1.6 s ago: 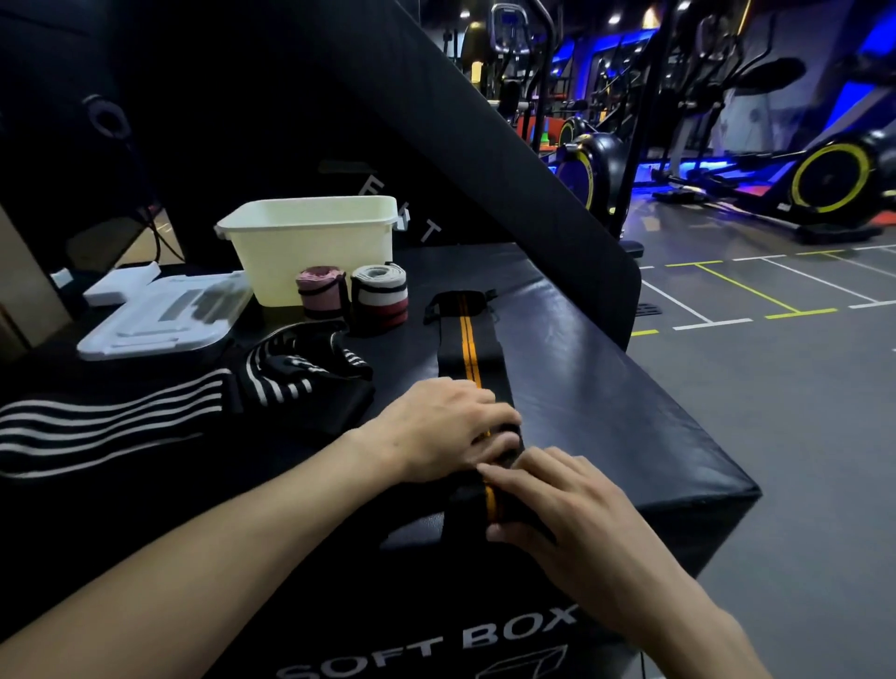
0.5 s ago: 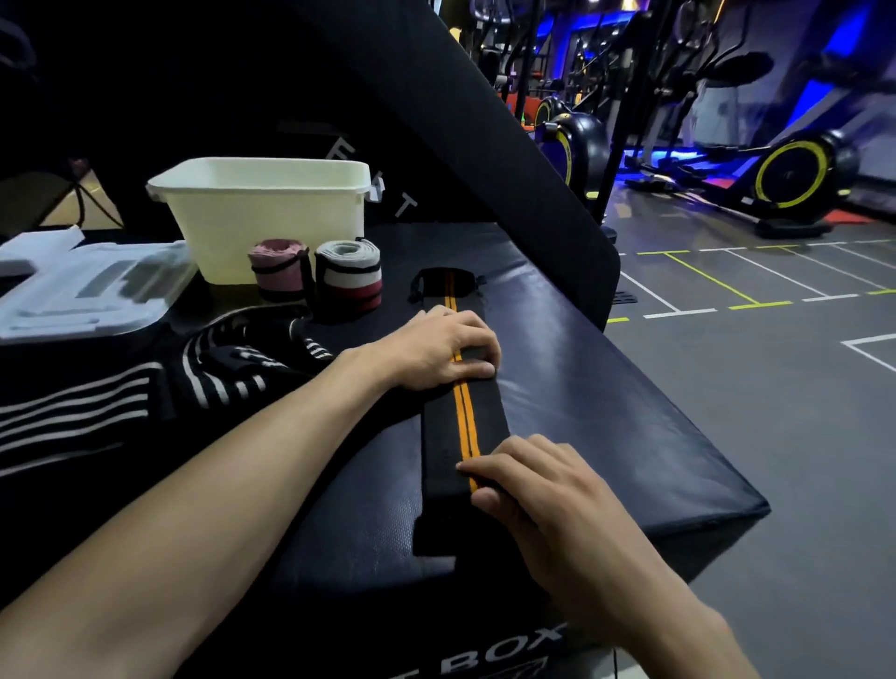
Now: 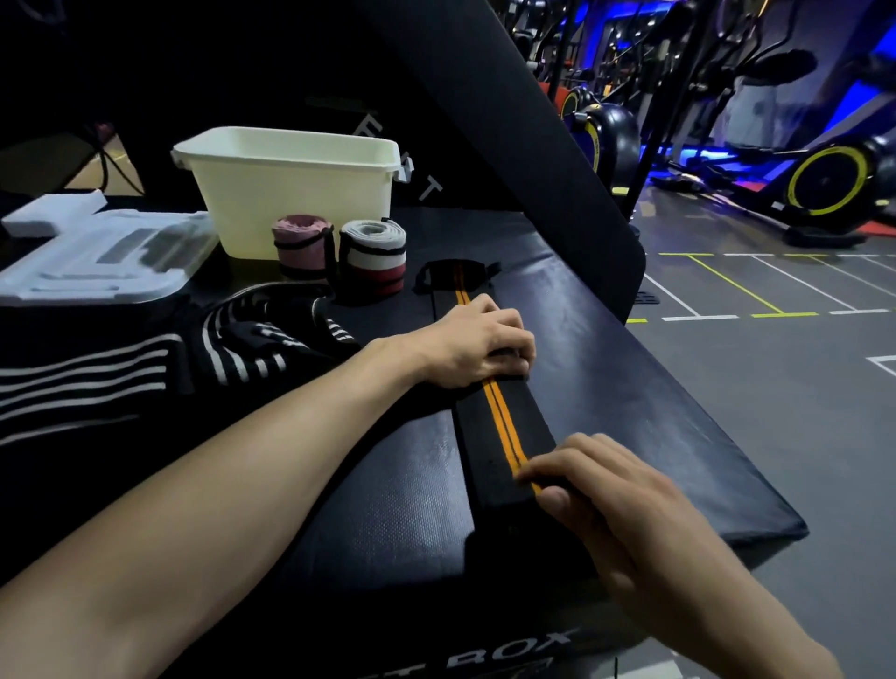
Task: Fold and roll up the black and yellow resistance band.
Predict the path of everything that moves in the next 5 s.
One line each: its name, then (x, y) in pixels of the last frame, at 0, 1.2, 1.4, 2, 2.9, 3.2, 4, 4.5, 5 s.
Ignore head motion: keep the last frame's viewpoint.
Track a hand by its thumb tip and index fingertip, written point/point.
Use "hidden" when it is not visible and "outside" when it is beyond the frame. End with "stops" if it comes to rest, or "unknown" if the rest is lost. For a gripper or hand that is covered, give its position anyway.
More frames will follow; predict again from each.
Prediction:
black and yellow resistance band: (496, 403) (496, 404) (492, 399) (485, 405) (485, 394) (486, 406) (483, 407) (478, 409) (490, 409)
left hand: (529, 369)/(526, 368) (512, 353)/(522, 347) (497, 339)/(511, 330) (520, 371)/(518, 350) (510, 354)/(520, 356) (516, 373)/(523, 361) (527, 375)/(539, 369) (523, 378)/(523, 354) (486, 365)/(504, 347)
right hand: (540, 479)/(519, 476) (501, 483)/(519, 456) (516, 487)/(503, 435) (499, 456)/(491, 450) (491, 476)/(477, 410) (486, 496)/(483, 436) (492, 395)/(508, 434) (479, 402)/(481, 421) (471, 467)/(485, 419)

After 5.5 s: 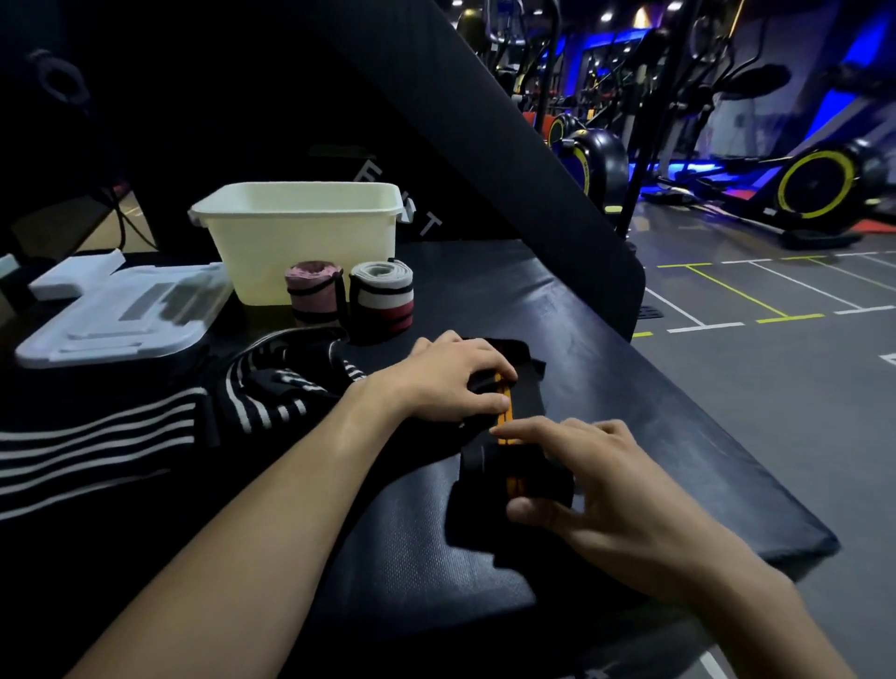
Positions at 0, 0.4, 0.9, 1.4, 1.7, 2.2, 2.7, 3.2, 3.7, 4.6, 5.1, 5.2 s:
black and yellow resistance band: (510, 448) (497, 445) (491, 430) (491, 425) (484, 419) (491, 415) (498, 400) (499, 388) (548, 367) (616, 407) (588, 361) (588, 361)
left hand: (508, 398)/(517, 376) (504, 392)/(526, 388) (475, 383)/(495, 394) (476, 382)/(507, 381) (470, 383)/(505, 358) (496, 406)/(513, 378) (467, 394)/(500, 373) (447, 385)/(502, 358) (530, 374)/(542, 329) (610, 388)/(606, 344) (602, 383)/(578, 308) (603, 379)/(575, 307)
right hand: (507, 506)/(494, 426) (495, 457)/(486, 448) (499, 423)/(486, 400) (472, 489)/(482, 426) (485, 458)/(475, 364) (484, 422)/(493, 416) (485, 394)/(498, 379) (495, 433)/(516, 337) (534, 381)/(547, 355) (653, 389)/(560, 388) (608, 381)/(624, 373) (588, 402)/(621, 370)

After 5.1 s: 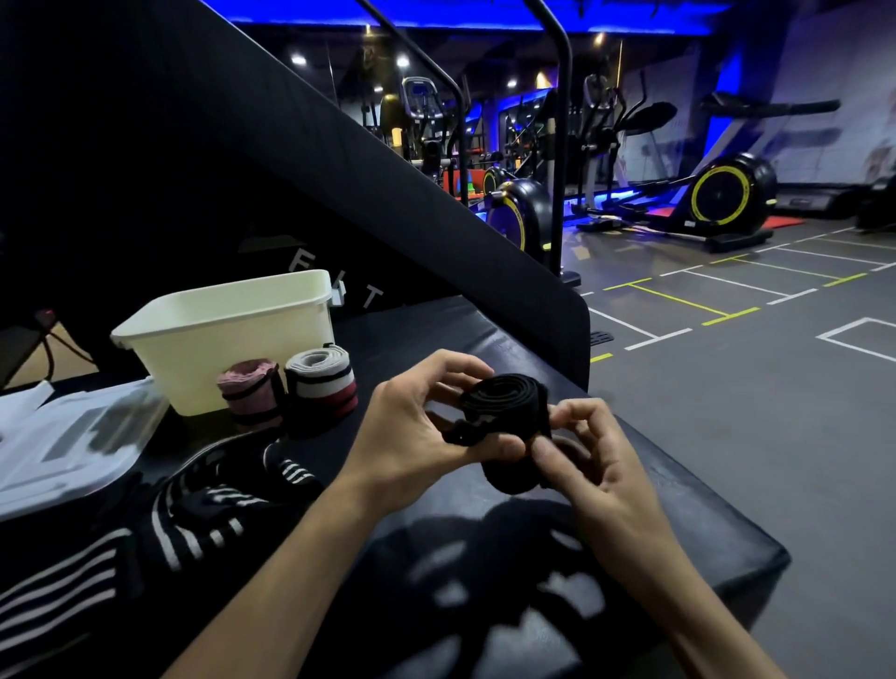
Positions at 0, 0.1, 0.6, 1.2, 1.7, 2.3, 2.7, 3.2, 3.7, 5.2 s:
black and yellow resistance band: (508, 427) (507, 427) (528, 450) (546, 442) (554, 448) (545, 454) (538, 454) (539, 453) (532, 447) (554, 436)
left hand: (520, 449)/(490, 377) (521, 444)/(487, 375) (524, 471)/(521, 408) (542, 446)/(525, 401) (493, 437)/(491, 427) (484, 430)/(471, 431) (476, 414)/(449, 423) (473, 426)/(477, 413) (484, 418)/(479, 422) (509, 424)/(518, 414)
right hand: (530, 443)/(546, 430) (514, 470)/(540, 430) (509, 491)/(556, 472) (513, 475)/(572, 449) (528, 481)/(585, 444) (518, 489)/(574, 452) (512, 491)/(565, 455) (515, 488)/(571, 455) (513, 458)/(554, 434) (514, 481)/(540, 421)

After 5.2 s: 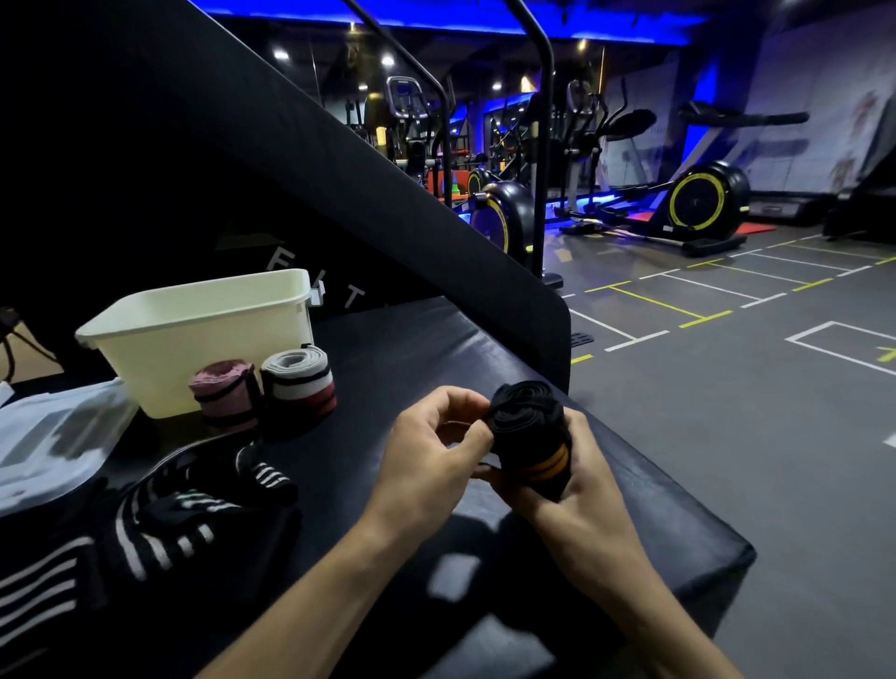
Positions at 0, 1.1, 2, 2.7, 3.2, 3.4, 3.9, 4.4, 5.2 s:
black and yellow resistance band: (531, 437) (518, 440) (501, 471) (510, 469) (498, 481) (499, 468) (498, 447) (520, 453) (454, 399)
left hand: (486, 425)/(495, 415) (473, 421)/(489, 416) (473, 442)/(486, 436) (472, 439)/(473, 435) (484, 455)/(483, 453) (466, 454)/(473, 447) (451, 433)/(468, 415) (475, 453)/(476, 377) (462, 422)/(445, 366)
right hand: (491, 482)/(517, 422) (498, 486)/(514, 415) (488, 529)/(479, 468) (506, 512)/(502, 447) (530, 428)/(453, 466) (524, 415)/(450, 462) (521, 414)/(454, 441) (536, 418)/(476, 454) (516, 447)/(512, 439)

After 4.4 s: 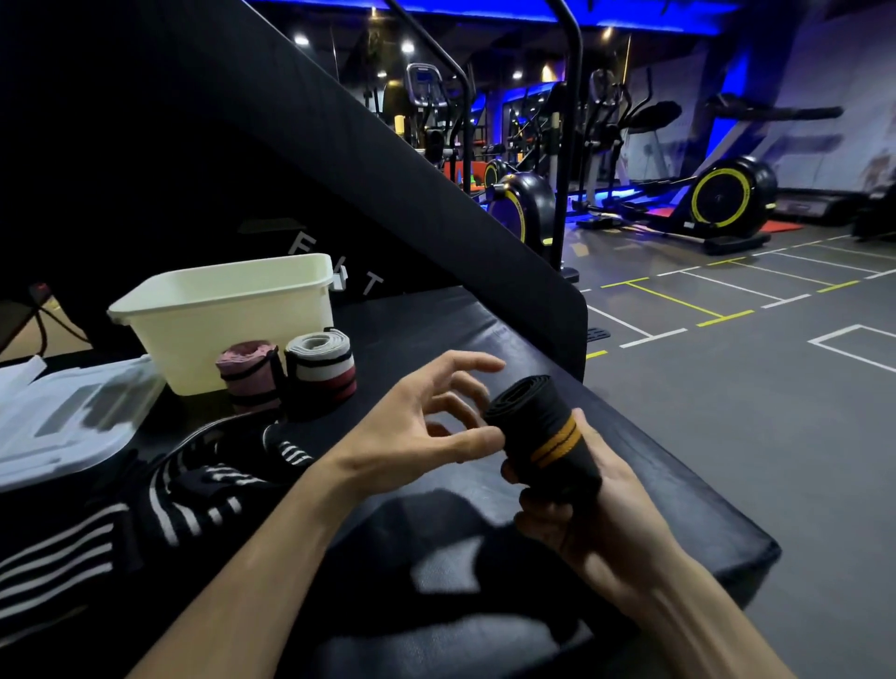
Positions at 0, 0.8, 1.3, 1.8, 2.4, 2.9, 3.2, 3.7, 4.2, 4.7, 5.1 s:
black and yellow resistance band: (546, 440) (481, 384) (483, 392) (489, 392) (487, 393) (486, 402) (485, 416) (498, 417) (493, 418) (501, 484) (497, 457)
left hand: (502, 437)/(503, 363) (489, 407)/(471, 351) (492, 408)/(472, 359) (512, 418)/(485, 351) (500, 403)/(475, 361) (499, 402)/(475, 375) (496, 405)/(474, 397) (497, 374)/(525, 413) (490, 372)/(511, 421) (526, 438)/(518, 502) (510, 404)/(523, 464)
right hand: (562, 406)/(502, 438) (542, 434)/(537, 425) (569, 411)/(547, 419) (547, 437)/(562, 441) (547, 437)/(561, 439) (562, 414)/(562, 419) (554, 425)/(571, 424) (549, 411)/(534, 430) (549, 405)/(542, 413) (555, 422)/(522, 406) (514, 427)/(501, 439)

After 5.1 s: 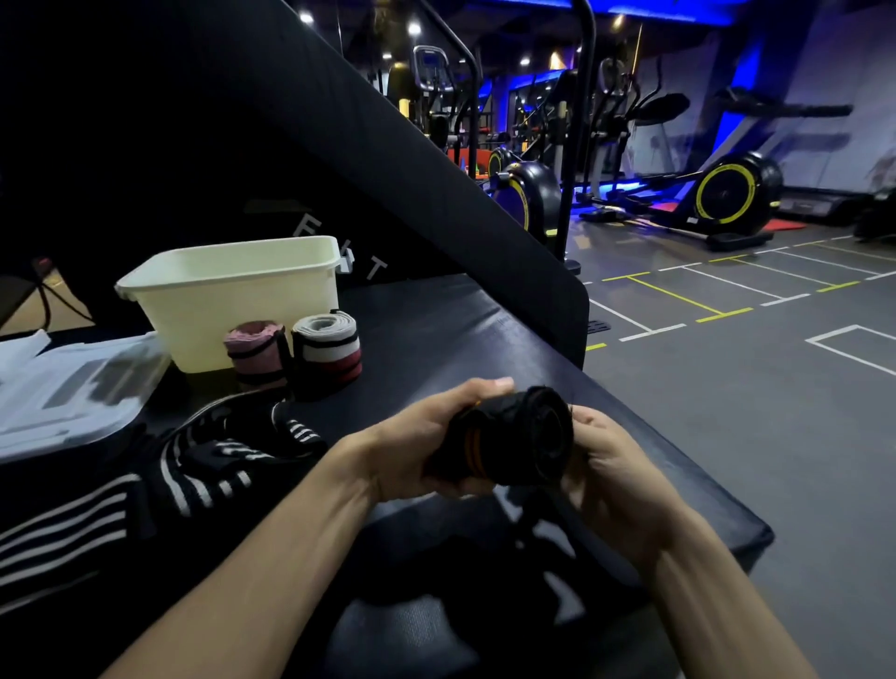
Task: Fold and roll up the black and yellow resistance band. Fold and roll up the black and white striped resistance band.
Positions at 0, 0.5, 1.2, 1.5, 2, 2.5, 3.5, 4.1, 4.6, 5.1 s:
black and yellow resistance band: (504, 438) (509, 441) (506, 394) (502, 378) (451, 392) (159, 362) hidden (176, 377) stops
black and white striped resistance band: (232, 456) (232, 456) (232, 456) (232, 456) (232, 456) (232, 456) (244, 449) (435, 471) (379, 450) (363, 526)
left hand: (518, 387)/(529, 445) (524, 394)/(520, 450) (515, 419)/(501, 359) (503, 389)/(488, 325) (458, 409)/(452, 346) (183, 370)/(130, 339) (230, 354)/(220, 376) (404, 500)/(408, 454) (279, 418)/(281, 402) (286, 444)/(294, 443)
right hand: (521, 409)/(508, 421) (509, 435)/(512, 438) (531, 409)/(537, 383) (500, 422)/(514, 402) (479, 441)/(484, 395) (390, 508)/(382, 471) (397, 525)/(390, 470) (507, 443)/(491, 414) (521, 418)/(495, 414) (440, 515)/(438, 489)

